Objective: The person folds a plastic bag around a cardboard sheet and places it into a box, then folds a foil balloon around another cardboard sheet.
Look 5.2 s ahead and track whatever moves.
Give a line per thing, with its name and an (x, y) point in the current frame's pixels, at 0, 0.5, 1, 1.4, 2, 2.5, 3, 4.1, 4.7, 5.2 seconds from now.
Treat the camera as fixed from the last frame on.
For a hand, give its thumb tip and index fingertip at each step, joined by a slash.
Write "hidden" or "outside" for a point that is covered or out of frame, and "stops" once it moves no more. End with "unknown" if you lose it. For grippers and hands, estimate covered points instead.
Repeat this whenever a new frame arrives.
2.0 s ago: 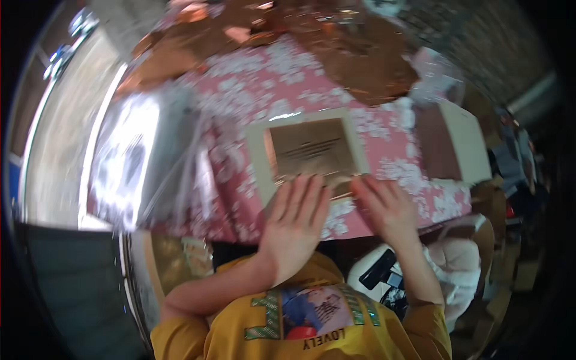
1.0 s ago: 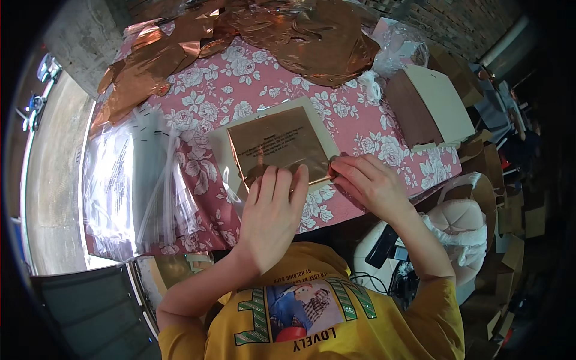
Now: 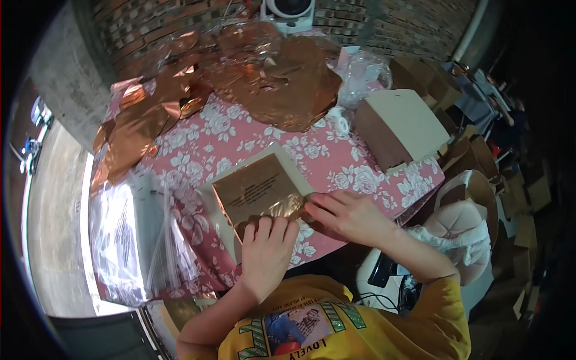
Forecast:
clear plastic bag with cardboard sheet and copper foil balloon: (257, 196) (257, 198) (262, 198) (261, 198) (265, 206) (272, 211) (273, 211) (270, 209) (266, 214) (268, 208)
thin translucent plastic straw: hidden hidden hidden hidden hidden (313, 258) (283, 259) (274, 248) (269, 247) (276, 242)
left hand: (286, 242)/(289, 228) (277, 252)/(278, 228) (283, 251)/(287, 232) (285, 251)/(286, 236) (230, 210)/(239, 184) (229, 223)/(247, 204) (233, 226)/(246, 204) (226, 224)/(240, 203) (229, 225)/(244, 202) (238, 223)/(249, 194)
right hand: (324, 219)/(315, 206) (347, 86)/(352, 82) (355, 86)/(359, 81) (363, 82)/(360, 71) (395, 96)/(394, 101) (329, 266)/(333, 264) (301, 271)/(304, 268) (295, 258)/(290, 255) (293, 259)/(285, 255) (296, 254)/(290, 252)

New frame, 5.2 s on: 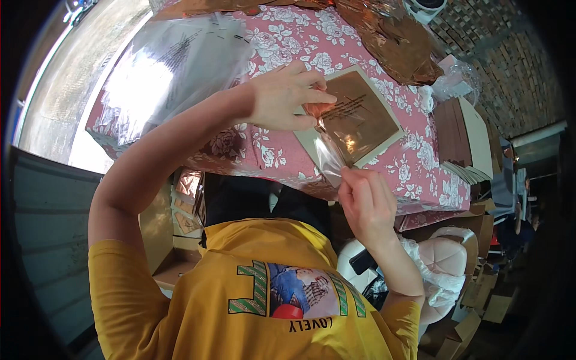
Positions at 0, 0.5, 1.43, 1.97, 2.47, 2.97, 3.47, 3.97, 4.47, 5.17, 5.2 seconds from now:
thin translucent plastic straw: (337, 155) (334, 158) hidden hidden hidden hidden hidden (350, 189) (386, 174) (388, 145) (390, 146)
left hand: (305, 117)/(333, 98) (302, 116)/(340, 103) (308, 126)/(346, 110) (310, 129)/(346, 112) (307, 128)/(348, 113) (301, 125)/(337, 121) (292, 125)/(329, 122) (293, 141)/(324, 126) (294, 157)/(316, 136) (300, 181)/(321, 139) (301, 185)/(321, 138)
right hand: (346, 181)/(347, 172) (340, 183)/(342, 176) (344, 179)/(347, 171) (343, 180)/(346, 172) (328, 186)/(329, 184) (326, 180)/(327, 178) (311, 175)/(318, 168) (359, 219)/(361, 207) (414, 187)/(404, 184) (425, 154)/(416, 151) (425, 155)/(417, 153)

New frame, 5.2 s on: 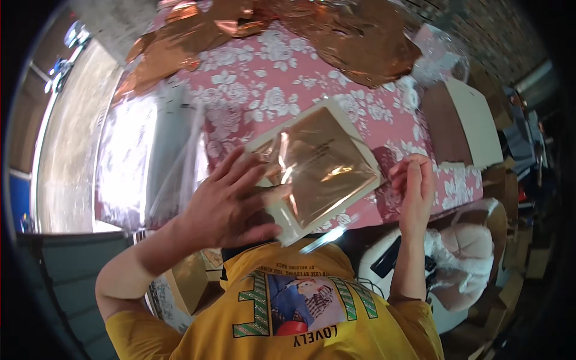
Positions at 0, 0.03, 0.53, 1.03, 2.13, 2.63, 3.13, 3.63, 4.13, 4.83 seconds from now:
thin translucent plastic straw: (371, 164) (373, 165) (364, 205) (378, 202) (361, 244) (401, 244) (337, 256) (345, 253) (340, 245) (364, 179)
left hand: (279, 235)/(290, 189) (281, 237)/(290, 188) (293, 244)/(284, 185) (293, 243)/(280, 187) (283, 232)/(283, 186) (287, 233)/(283, 186) (289, 234)/(283, 187) (291, 234)/(286, 187) (293, 233)/(288, 188) (282, 234)/(284, 187)
right hand: (414, 163)/(404, 162) (415, 165)/(406, 164) (381, 210)/(387, 202) (391, 226)/(393, 219) (386, 219)/(378, 189) (382, 222)/(375, 185) (351, 227)/(369, 178) (357, 223)/(364, 178) (357, 218)/(362, 181) (374, 200)/(386, 198)

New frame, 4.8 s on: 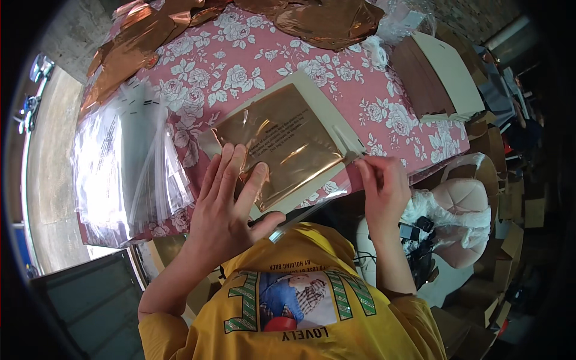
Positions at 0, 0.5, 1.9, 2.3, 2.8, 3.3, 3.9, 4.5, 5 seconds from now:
clear plastic bag with cardboard sheet and copper foil balloon: (279, 144) (275, 146) (280, 145) (281, 145) (282, 146) (280, 146) (274, 147) (281, 142) (282, 124)
thin translucent plastic straw: (344, 144) (316, 144) (361, 179) (363, 178) hidden hidden hidden (328, 148) hidden
left hand: (269, 217)/(260, 166) (276, 216)/(259, 167) (270, 210)/(257, 166) (267, 209)/(256, 165) (272, 211)/(258, 166) (277, 219)/(260, 164) (274, 223)/(270, 169) (271, 213)/(267, 167) (253, 186)/(265, 150)
right hand: (359, 164)/(370, 160) (354, 164)/(358, 155) (377, 200)/(382, 196) (378, 199)/(384, 195) (355, 162)/(360, 154) (358, 162)/(351, 152) (345, 170)/(330, 158) (354, 173)/(345, 157) (343, 180)/(337, 155)

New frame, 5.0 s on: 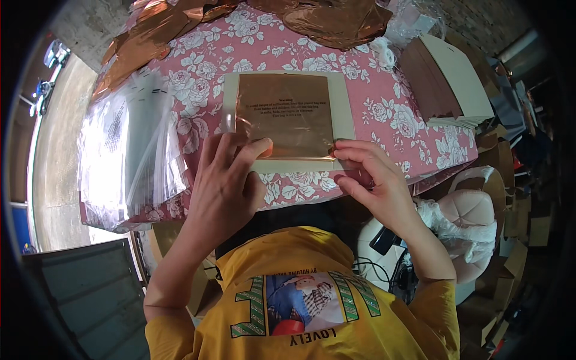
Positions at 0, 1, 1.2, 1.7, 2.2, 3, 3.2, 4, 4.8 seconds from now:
clear plastic bag with cardboard sheet and copper foil balloon: (284, 119) (280, 118) (282, 117) (285, 118) (288, 119) (289, 128) (290, 130) (292, 129) (297, 129)
left hand: (251, 180)/(265, 143) (256, 181)/(267, 140) (259, 179)/(269, 142) (255, 182)/(270, 154) (256, 183)/(270, 156) (264, 194)/(278, 166) (262, 195)/(279, 165) (266, 197)/(278, 166) (277, 202)/(279, 167)
right hand: (344, 180)/(339, 154) (333, 145)/(325, 129) (339, 173)/(332, 156) (371, 182)/(371, 166) (352, 193)/(354, 171) (335, 201)/(334, 188) (335, 202)/(334, 191) (330, 208)/(326, 198) (327, 213)/(324, 207)

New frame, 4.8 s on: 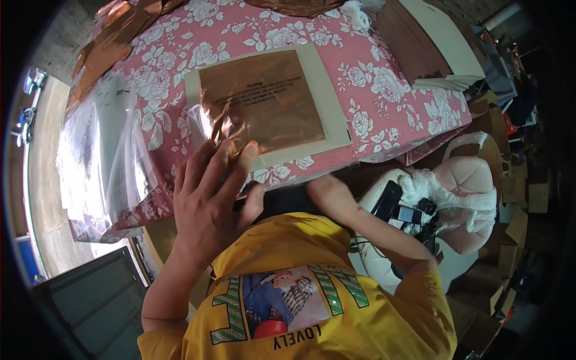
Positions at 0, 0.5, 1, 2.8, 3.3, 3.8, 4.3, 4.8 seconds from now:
clear plastic bag with cardboard sheet and copper foil balloon: (263, 104) (258, 106) (259, 107) (257, 111) (257, 110) (265, 117) (236, 84) (214, 20)
left hand: (252, 189)/(247, 149) (247, 197)/(248, 155) (257, 192)/(253, 152) (210, 200)/(213, 172) (202, 88)/(206, 75) (201, 91)/(194, 99) (156, 80)/(162, 90) outside/(152, 6)
right hand: (317, 193)/(313, 186) (352, 162)/(352, 148) (338, 189)/(346, 188) (314, 194)/(312, 134) (328, 173)/(338, 119) (337, 174)/(338, 160) (322, 168)/(314, 146) (325, 165)/(310, 148)

